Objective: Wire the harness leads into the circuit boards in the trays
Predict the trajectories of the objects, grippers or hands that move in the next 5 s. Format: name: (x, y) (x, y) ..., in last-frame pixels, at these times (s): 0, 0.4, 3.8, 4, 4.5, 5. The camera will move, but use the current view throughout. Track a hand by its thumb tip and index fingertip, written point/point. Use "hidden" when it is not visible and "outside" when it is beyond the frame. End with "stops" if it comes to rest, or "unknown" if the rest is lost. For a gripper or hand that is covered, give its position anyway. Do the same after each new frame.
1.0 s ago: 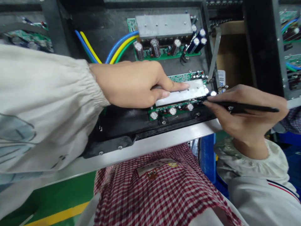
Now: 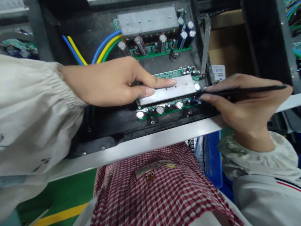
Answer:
black tweezers: (241, 91) (218, 112) (224, 112) (223, 111) (217, 105) (206, 115)
left hand: (160, 87)/(163, 88) (158, 89)/(163, 88) (152, 87)/(166, 83) (150, 82)/(164, 77) (149, 88)/(166, 85) (149, 88)/(166, 85)
right hand: (204, 95)/(209, 93) (197, 105)/(195, 103) (201, 109)/(193, 102) (197, 107)/(194, 100) (191, 103)/(198, 94) (194, 111)/(185, 104)

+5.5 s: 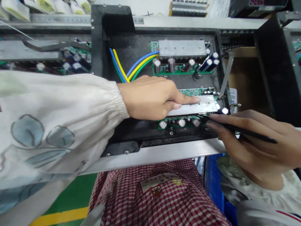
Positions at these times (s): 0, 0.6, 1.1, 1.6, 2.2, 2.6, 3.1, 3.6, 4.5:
black tweezers: (237, 129) (223, 106) (213, 111) (209, 110) (209, 110) (207, 111) (209, 110) (204, 111) (207, 106)
left hand: (175, 106)/(185, 104) (179, 106)/(192, 88) (178, 108)/(177, 107) (178, 108)/(178, 109) (179, 107)/(176, 109) (179, 109)/(174, 110) (179, 108)/(177, 108) (181, 109)/(174, 110) (180, 106)/(174, 107)
right hand: (216, 127)/(207, 118) (217, 114)/(204, 99) (207, 109)/(194, 101) (206, 108)/(194, 97) (207, 109)/(195, 96) (205, 110)/(197, 97) (207, 109)/(195, 95) (206, 109)/(193, 96) (209, 110)/(197, 96)

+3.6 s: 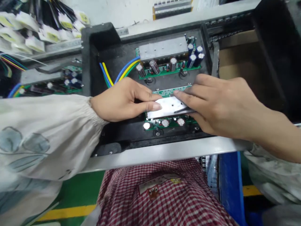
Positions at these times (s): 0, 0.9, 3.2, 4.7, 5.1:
black tweezers: (189, 110) (191, 105) hidden (194, 150) (192, 145)
left hand: (161, 110)/(159, 112) (160, 108)/(160, 109) (164, 109)/(173, 100) stops

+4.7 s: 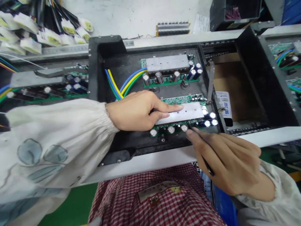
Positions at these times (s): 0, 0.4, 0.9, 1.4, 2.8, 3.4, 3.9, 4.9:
black tweezers: (201, 153) (200, 148) (227, 150) (221, 145) (233, 137) (213, 142) (236, 131) (232, 126)
right hand: (201, 147)/(187, 136) (195, 141)/(186, 131) (212, 141)/(204, 134) (202, 137)/(201, 130) (212, 130)/(209, 125) (199, 131)/(195, 130) (210, 124)/(209, 119) (206, 121)/(207, 117)

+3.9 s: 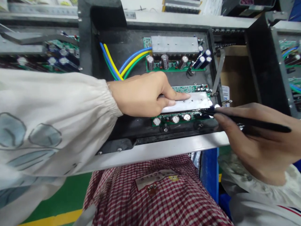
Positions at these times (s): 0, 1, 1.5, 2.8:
black tweezers: (245, 121) (241, 117) (238, 129) (238, 127)
right hand: (217, 115)/(217, 109) (214, 111)/(214, 108) (213, 120)/(210, 114) (213, 119)/(212, 112)

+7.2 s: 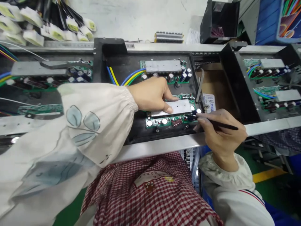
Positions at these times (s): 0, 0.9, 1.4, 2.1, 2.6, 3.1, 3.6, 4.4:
black tweezers: (214, 123) (201, 126) (196, 132) (190, 136) (179, 125) (211, 132) (220, 128) (211, 121)
left hand: (170, 111)/(175, 100) (163, 113)/(168, 104) (164, 116)/(169, 103) (163, 115)/(169, 106) (165, 115)/(167, 106) (163, 114)/(169, 103) (166, 112)/(168, 104) (168, 109)/(167, 104)
right hand: (199, 119)/(198, 114) (189, 121)/(185, 120) (182, 127)/(182, 124) (180, 130)/(178, 124) (168, 124)/(174, 122) (196, 126)/(196, 121) (207, 126)/(208, 122) (192, 119)/(193, 116)

